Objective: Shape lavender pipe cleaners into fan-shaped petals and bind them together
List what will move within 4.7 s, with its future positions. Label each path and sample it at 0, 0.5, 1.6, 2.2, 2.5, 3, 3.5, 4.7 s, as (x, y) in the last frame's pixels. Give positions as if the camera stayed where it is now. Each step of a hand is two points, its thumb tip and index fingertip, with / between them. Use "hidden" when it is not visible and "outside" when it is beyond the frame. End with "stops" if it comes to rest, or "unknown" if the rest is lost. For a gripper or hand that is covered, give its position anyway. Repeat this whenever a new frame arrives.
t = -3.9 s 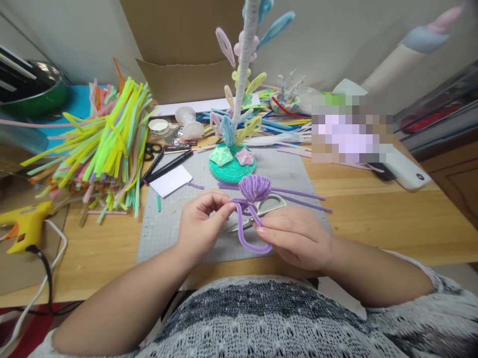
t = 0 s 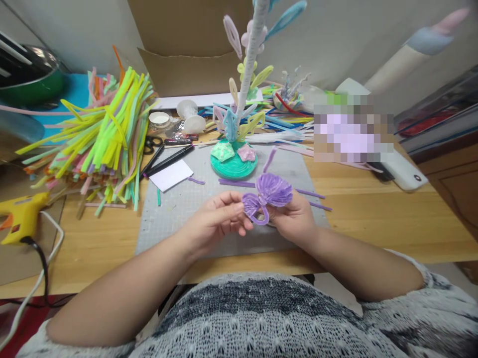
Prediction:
lavender pipe cleaner fan-petal piece: (265, 198) (263, 206) (260, 201) (263, 198) (263, 199) (262, 199) (257, 202) (243, 206)
left hand: (249, 206)/(246, 206) (247, 204)/(246, 207) (246, 203)/(239, 197) (248, 211)/(251, 204) (249, 211)/(253, 207) (249, 212)/(252, 213) (249, 204)/(246, 204) (240, 202)/(246, 197)
right hand: (258, 207)/(255, 203) (255, 207)/(262, 214) (251, 207)/(252, 206) (248, 208)/(247, 202) (248, 209)/(247, 204) (248, 210)/(246, 205) (255, 208)/(253, 210) (262, 208)/(263, 213)

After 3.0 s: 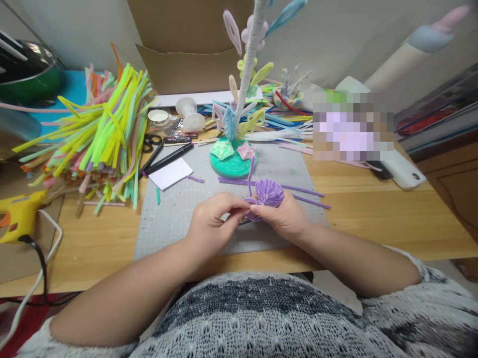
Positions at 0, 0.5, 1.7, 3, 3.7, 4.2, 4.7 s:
lavender pipe cleaner fan-petal piece: (262, 197) (257, 200) (243, 204) stops
left hand: (249, 210)/(252, 211) (249, 202)/(246, 202) (240, 200)/(246, 196) (249, 203)/(241, 200) (246, 205)/(240, 202) (248, 214)/(246, 205) (243, 208)/(247, 208)
right hand: (248, 208)/(246, 203) (255, 206)/(253, 208) (262, 206)/(263, 211) (247, 204)/(247, 205) (250, 203)/(251, 199) (241, 201)/(250, 203) (240, 199)/(245, 206)

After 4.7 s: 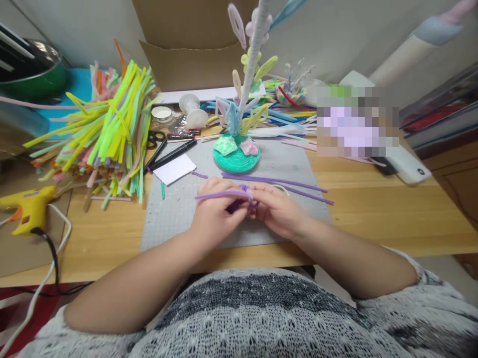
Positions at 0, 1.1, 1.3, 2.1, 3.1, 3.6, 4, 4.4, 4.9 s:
lavender pipe cleaner fan-petal piece: (243, 198) (249, 208) (246, 211) (247, 209) (252, 204) (254, 208) stops
left hand: (246, 203)/(250, 202) (248, 201)/(246, 205) (244, 196)/(240, 200) (244, 191)/(235, 196) (243, 195)/(236, 202) (242, 193)/(233, 199) (244, 192)/(239, 195) (251, 195)/(241, 198) (251, 198)/(243, 202)
right hand: (243, 193)/(248, 201) (247, 195)/(250, 201) (246, 198)/(248, 204) (244, 202)/(245, 201) (245, 196)/(254, 203) (244, 201)/(255, 207) stops

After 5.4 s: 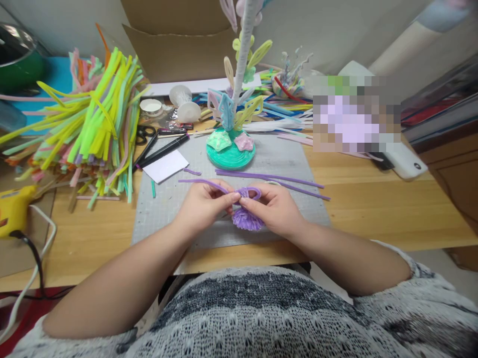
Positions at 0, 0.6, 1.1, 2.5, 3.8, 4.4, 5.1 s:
lavender pipe cleaner fan-petal piece: (247, 209) (245, 210) (248, 206) (248, 205) (237, 201) (247, 207) (246, 208)
left hand: (247, 197)/(236, 201) (244, 196)/(235, 199) (237, 183)/(229, 184) (243, 195)/(244, 196) (233, 183)/(229, 191) (240, 192)/(234, 198) (241, 192)/(234, 198)
right hand: (237, 200)/(235, 207) (234, 204)/(234, 208) (239, 196)/(239, 199) (243, 197)/(241, 193) (232, 219)/(233, 213) (249, 184)/(249, 182) (244, 197)/(239, 192)

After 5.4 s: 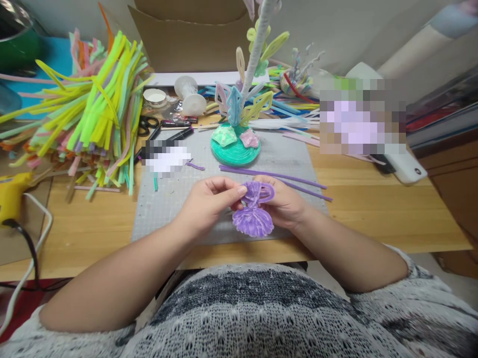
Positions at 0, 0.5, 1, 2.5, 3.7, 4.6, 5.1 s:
lavender pipe cleaner fan-petal piece: (253, 209) (249, 201) (249, 199) (239, 199) (252, 185) (250, 190) (249, 190)
left hand: (252, 189)/(242, 196) (241, 181)/(237, 190) (244, 182)/(238, 190) (241, 178)/(232, 185) (255, 190)/(249, 199) (259, 202)/(252, 207) (257, 199)/(251, 204)
right hand: (253, 195)/(257, 193) (249, 191)/(246, 189) (249, 193)/(243, 190) (260, 219)/(257, 225) (256, 191)/(248, 191) (249, 198)/(251, 195) (247, 198)/(256, 195)

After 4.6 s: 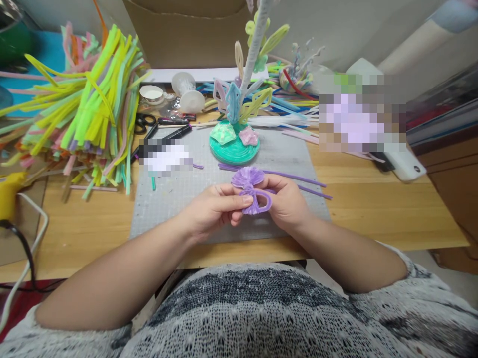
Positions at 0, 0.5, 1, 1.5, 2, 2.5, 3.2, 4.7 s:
lavender pipe cleaner fan-petal piece: (249, 189) (248, 189) (249, 188) (247, 188) (255, 180) (251, 187) (246, 184) (242, 177)
left hand: (259, 201)/(251, 206) (256, 198)/(251, 203) (257, 198)/(250, 203) (258, 202)/(250, 203) (254, 195)/(254, 184) (256, 201)/(254, 194) (253, 192)/(253, 186) (249, 187)/(245, 186)
right hand: (248, 197)/(251, 194) (246, 197)/(256, 193) (246, 192)/(257, 194) (244, 194)/(255, 194) (250, 189)/(247, 181) (245, 196)/(245, 193) (251, 188)/(247, 192) (244, 193)/(246, 199)

